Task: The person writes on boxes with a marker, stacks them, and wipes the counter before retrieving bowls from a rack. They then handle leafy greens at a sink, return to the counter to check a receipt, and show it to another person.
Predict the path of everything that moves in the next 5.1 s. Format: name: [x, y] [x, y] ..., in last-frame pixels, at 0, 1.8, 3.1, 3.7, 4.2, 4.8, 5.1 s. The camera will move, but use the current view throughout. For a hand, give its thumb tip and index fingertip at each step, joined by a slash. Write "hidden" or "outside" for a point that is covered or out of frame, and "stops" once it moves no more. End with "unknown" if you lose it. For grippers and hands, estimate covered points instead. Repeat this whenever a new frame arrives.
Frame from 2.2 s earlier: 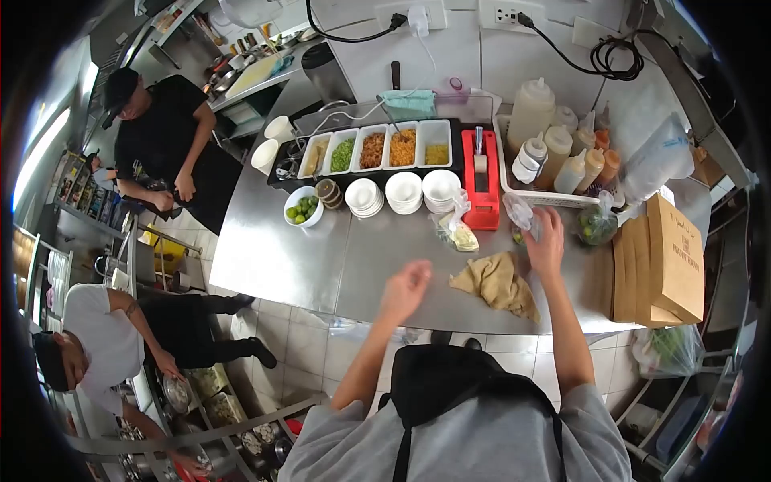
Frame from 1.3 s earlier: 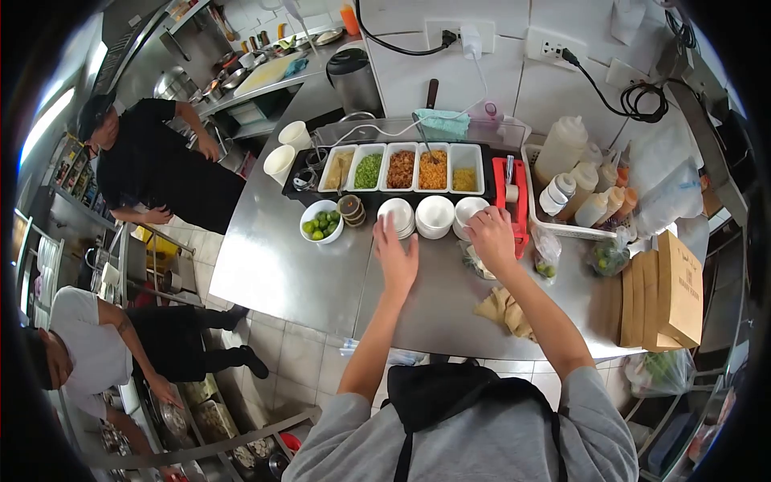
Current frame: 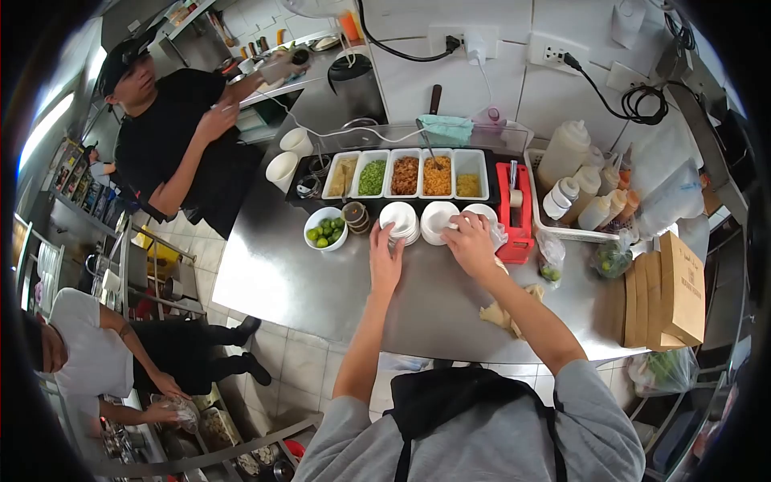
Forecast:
left hand: [404, 240]/[391, 223] [644, 343]/[661, 320] [652, 335]/[642, 306] [674, 372]/[673, 377] [700, 333]/[698, 336] [732, 259]/[730, 260] [732, 249]/[730, 251]
right hand: [445, 240]/[445, 230] [692, 362]/[688, 352] [693, 326]/[682, 310] [595, 466]/[592, 470] [690, 351]/[689, 350] [708, 339]/[704, 343] [738, 278]/[737, 279]

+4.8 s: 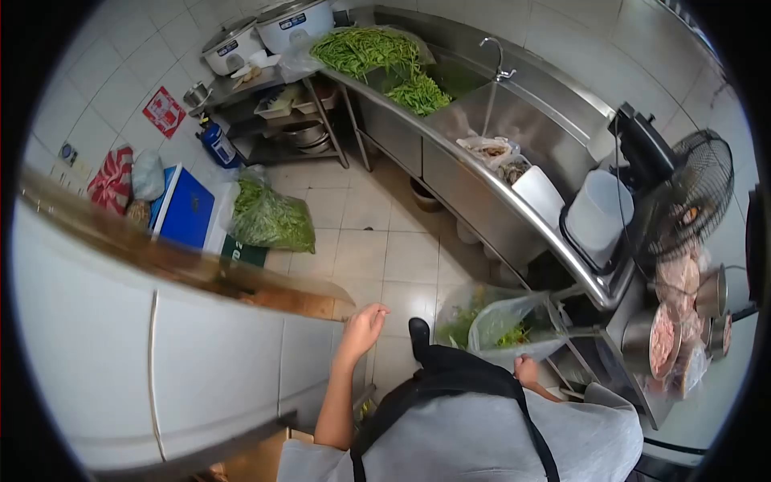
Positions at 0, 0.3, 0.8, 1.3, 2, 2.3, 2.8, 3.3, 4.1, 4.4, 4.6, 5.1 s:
left hand: [383, 314]/[385, 314] [359, 236]/[362, 239] [339, 125]/[343, 126] [365, 59]/[368, 60] [373, 33]/[375, 34] [382, 50]/[385, 53] [385, 101]/[385, 106] [393, 247]/[400, 255] outside unknown
right hand: [517, 353]/[517, 356] [431, 200]/[432, 203] [405, 112]/[401, 113] [422, 59]/[420, 61] [403, 56]/[404, 59] [400, 69]/[401, 71] [380, 141]/[382, 147] [421, 341]/[426, 353] outside unknown

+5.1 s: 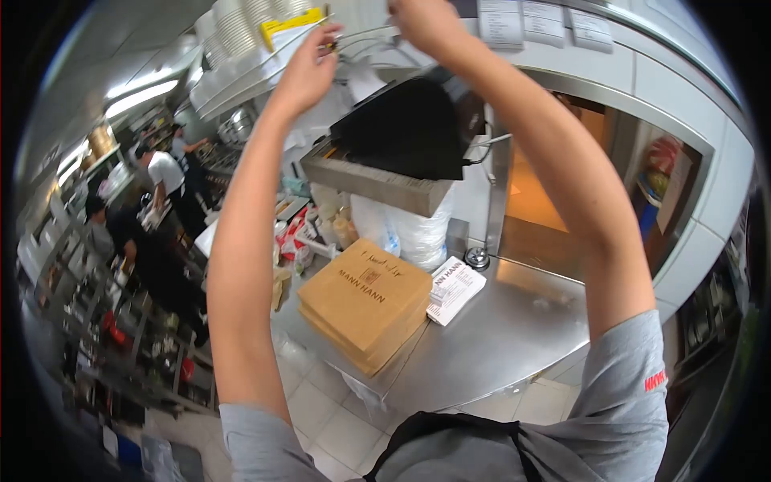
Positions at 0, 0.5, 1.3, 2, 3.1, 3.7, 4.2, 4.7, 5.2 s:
white printed order receipt: [361, 80] [338, 37] [277, 20] [418, 297] [380, 364] [290, 350] [257, 321] [211, 301] [172, 288]
white printed order ticket: [404, 36] [397, 10] [380, 12] [638, 57] [632, 46] hidden hidden hidden hidden
left hand: [340, 57]/[341, 29] [355, 39]/[349, 24] [294, 9]/[303, 9] [479, 302]/[468, 264] [387, 366]/[377, 343] [249, 355]/[255, 339] [229, 304]/[238, 302] [194, 287]/[203, 287] [158, 276]/[161, 273]
right hand: [400, 22]/[400, 18] [338, 58]/[353, 41] [402, 5]/[414, 1] [641, 54]/[641, 44] [362, 383]/[375, 365] [271, 346]/[279, 343] [244, 312]/[248, 312] [201, 292]/[205, 283] [168, 285]/[167, 282]

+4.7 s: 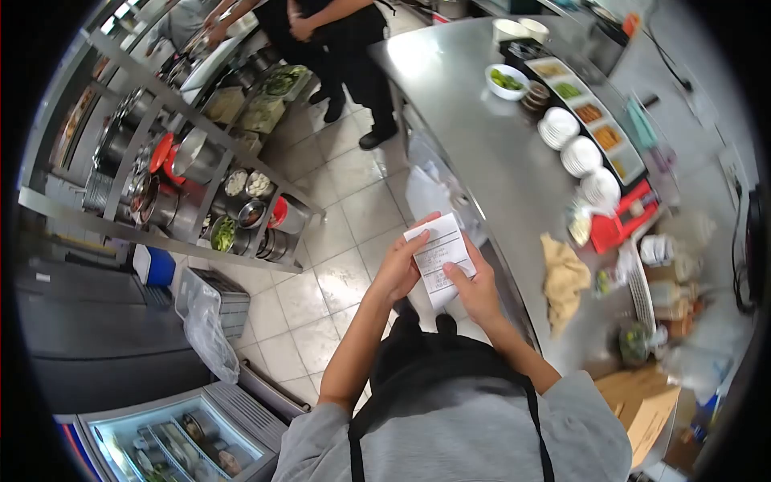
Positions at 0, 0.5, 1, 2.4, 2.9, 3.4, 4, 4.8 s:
white printed order receipt: [441, 257] [300, 137] [264, 81] hidden hidden hidden hidden hidden
left hand: [423, 231]/[437, 224] [286, 118]/[295, 109] [252, 76]/[252, 72] [196, 104]/[195, 107] [196, 98]/[194, 101] [232, 99]/[232, 102] [284, 117]/[284, 123] [632, 107]/[653, 121]
right hand: [448, 264]/[455, 233] [313, 148]/[309, 136] [277, 83]/[267, 73] unknown

